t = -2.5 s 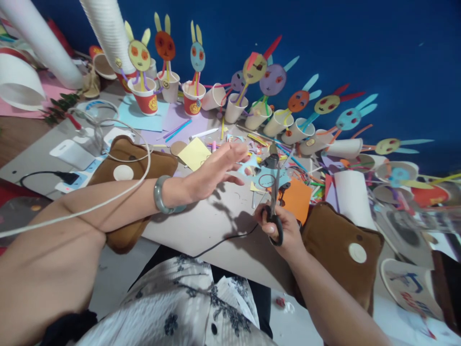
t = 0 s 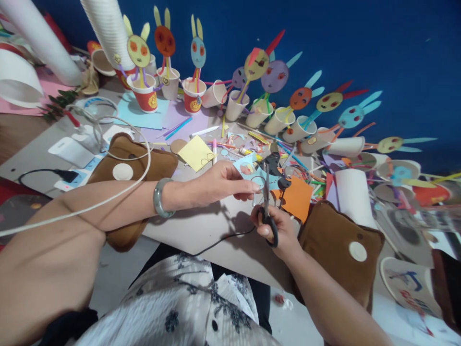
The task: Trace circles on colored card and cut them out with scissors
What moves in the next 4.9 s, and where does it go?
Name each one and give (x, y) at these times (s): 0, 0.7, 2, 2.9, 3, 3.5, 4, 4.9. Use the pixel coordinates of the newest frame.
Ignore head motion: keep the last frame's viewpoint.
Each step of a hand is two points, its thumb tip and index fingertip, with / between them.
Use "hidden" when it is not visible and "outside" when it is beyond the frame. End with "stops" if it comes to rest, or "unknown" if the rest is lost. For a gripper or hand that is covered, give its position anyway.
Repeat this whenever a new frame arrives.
left hand: (265, 187)/(249, 199) (261, 185)/(251, 194) (256, 186)/(245, 195) (256, 186)/(245, 193) (256, 186)/(244, 192) (254, 186)/(244, 192) (256, 185)/(240, 190) (259, 189)/(239, 191)

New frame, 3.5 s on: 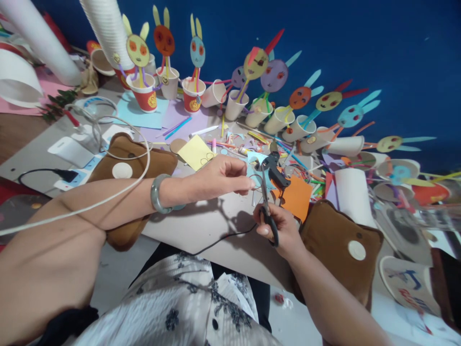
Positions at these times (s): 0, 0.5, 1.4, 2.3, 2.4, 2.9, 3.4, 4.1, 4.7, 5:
light blue card with circle cutouts: (259, 168) (260, 167) (259, 165) (263, 168) (263, 168) (267, 169) (272, 169) (275, 171) (273, 175) (273, 175)
left hand: (254, 185)/(243, 192) (256, 184)/(240, 189) (258, 188)/(239, 190) (256, 189)/(236, 189) (257, 189)/(235, 189) (258, 191)/(236, 188) (259, 190)/(238, 189) (264, 190)/(240, 192) (261, 195)/(242, 198) (260, 194)/(241, 197)

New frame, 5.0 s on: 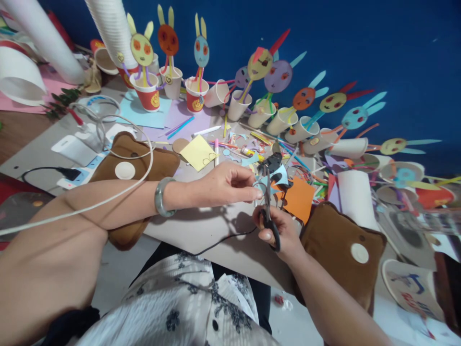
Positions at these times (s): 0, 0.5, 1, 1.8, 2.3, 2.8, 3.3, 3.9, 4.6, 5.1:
light blue card with circle cutouts: (277, 177) (281, 180) (283, 183) (285, 189) (284, 190) (280, 194) (279, 197) (278, 199) stops

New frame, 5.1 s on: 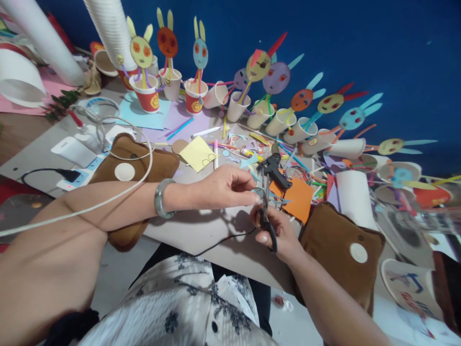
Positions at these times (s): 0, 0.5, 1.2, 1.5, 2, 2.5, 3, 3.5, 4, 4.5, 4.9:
left hand: (261, 199)/(244, 199) (261, 200)/(247, 201) (261, 198)/(246, 201) (262, 198)/(248, 200) (260, 199)/(244, 199) (260, 198)/(243, 198) (257, 195)/(242, 196) (258, 194)/(241, 194) (260, 194)/(245, 197) (256, 193)/(242, 195) (253, 194)/(240, 195)

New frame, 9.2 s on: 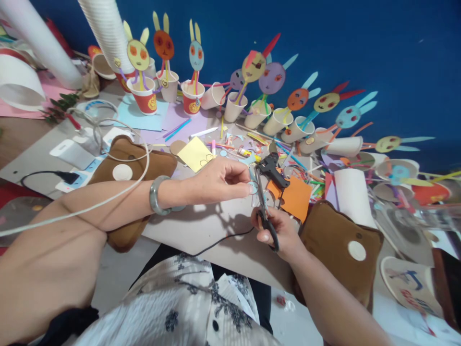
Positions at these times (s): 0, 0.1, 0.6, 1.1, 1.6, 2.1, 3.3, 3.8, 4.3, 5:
black-handled scissors: (263, 212) (263, 212) (263, 212) (262, 211) (271, 198) (246, 201) (240, 199) (239, 200) stops
light blue card with circle cutouts: (264, 194) (264, 194) (264, 194) (264, 192) (258, 166) hidden hidden hidden (161, 161) (220, 181)
small light blue card circle: hidden hidden hidden hidden hidden (194, 186) (175, 188) stops
left hand: (251, 189)/(239, 190) (250, 188)/(239, 190) (252, 189)/(239, 189) (251, 187)/(238, 187) (247, 165)/(237, 169) (193, 189)/(186, 188) (163, 185)/(174, 176) (162, 177)/(171, 168) (148, 174)/(149, 166) (200, 161)/(206, 159)
right hand: (257, 235)/(264, 229) (258, 235)/(264, 230) (258, 235)/(264, 231) (257, 233)/(264, 230) (255, 209)/(264, 215) (241, 205)/(258, 210) (244, 205)/(252, 204) stops

